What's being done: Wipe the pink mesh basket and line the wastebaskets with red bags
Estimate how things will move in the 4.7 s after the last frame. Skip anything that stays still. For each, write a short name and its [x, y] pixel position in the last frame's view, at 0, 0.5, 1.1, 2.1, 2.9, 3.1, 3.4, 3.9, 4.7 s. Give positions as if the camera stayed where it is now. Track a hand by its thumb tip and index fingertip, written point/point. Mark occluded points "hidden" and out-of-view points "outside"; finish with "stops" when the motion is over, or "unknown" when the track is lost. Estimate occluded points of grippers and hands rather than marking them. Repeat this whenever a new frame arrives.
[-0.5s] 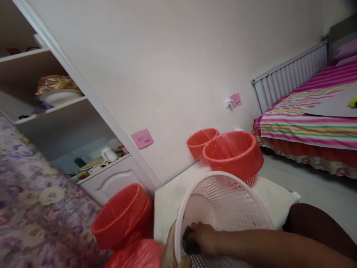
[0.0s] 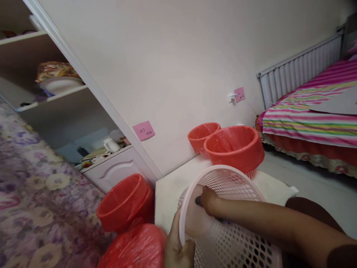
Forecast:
pink mesh basket: [226, 220] [222, 212] [203, 226] [211, 239] [210, 246] [209, 240] [208, 246] [205, 253] [206, 243]
dark gray cleaning cloth: [200, 201] [205, 237] [240, 200] [257, 211] [254, 228] [250, 211] [223, 205] [249, 231] [238, 208]
left hand: [192, 237]/[184, 203] [189, 240]/[182, 206] [166, 229]/[160, 207] [171, 267]/[162, 247] outside/[178, 236] outside/[170, 246] outside/[188, 233] outside/[174, 247] outside/[174, 244]
right hand: [195, 209]/[196, 205] [189, 229]/[189, 232] [230, 186]/[216, 178] [242, 202]/[242, 195] [246, 221]/[241, 216] [240, 209]/[239, 203] [227, 211]/[216, 203] [238, 225]/[237, 217] [231, 210]/[227, 197]

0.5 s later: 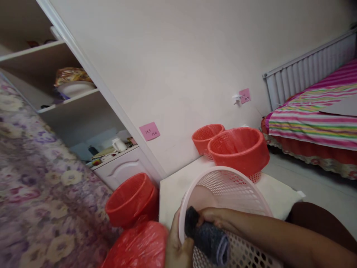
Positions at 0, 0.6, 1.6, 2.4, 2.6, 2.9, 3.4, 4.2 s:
pink mesh basket: [224, 212] [206, 225] [214, 239] [212, 245] [212, 240] [210, 245] [208, 251] [209, 242]
dark gray cleaning cloth: [208, 237] [243, 201] [260, 213] [257, 230] [253, 213] [226, 206] [252, 234] [241, 210]
left hand: [193, 238]/[186, 206] [171, 226]/[165, 205] [175, 264]/[167, 243] [179, 265]/[182, 234] [176, 267]/[174, 243] [185, 267]/[191, 231] outside/[178, 244] outside/[178, 241]
right hand: [192, 228]/[192, 231] [232, 188]/[219, 179] [245, 204]/[245, 197] [249, 223]/[245, 218] [243, 211]/[242, 205] [229, 212]/[219, 203] [241, 227]/[240, 219] [234, 212]/[230, 199]

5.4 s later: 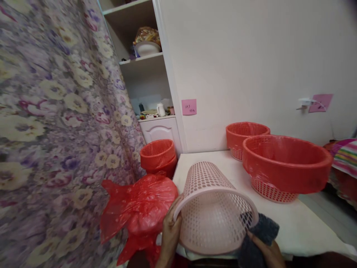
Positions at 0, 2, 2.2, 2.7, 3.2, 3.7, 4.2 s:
pink mesh basket: [213, 210] [210, 204] [211, 200] [207, 198] [205, 192] [202, 185] [207, 192]
dark gray cleaning cloth: [258, 237] hidden [256, 204] [276, 210] [294, 215] [295, 228] [299, 226]
left hand: [181, 214]/[182, 198] [177, 212]/[177, 202] [180, 214]/[182, 201] [172, 189]/[170, 184] unknown

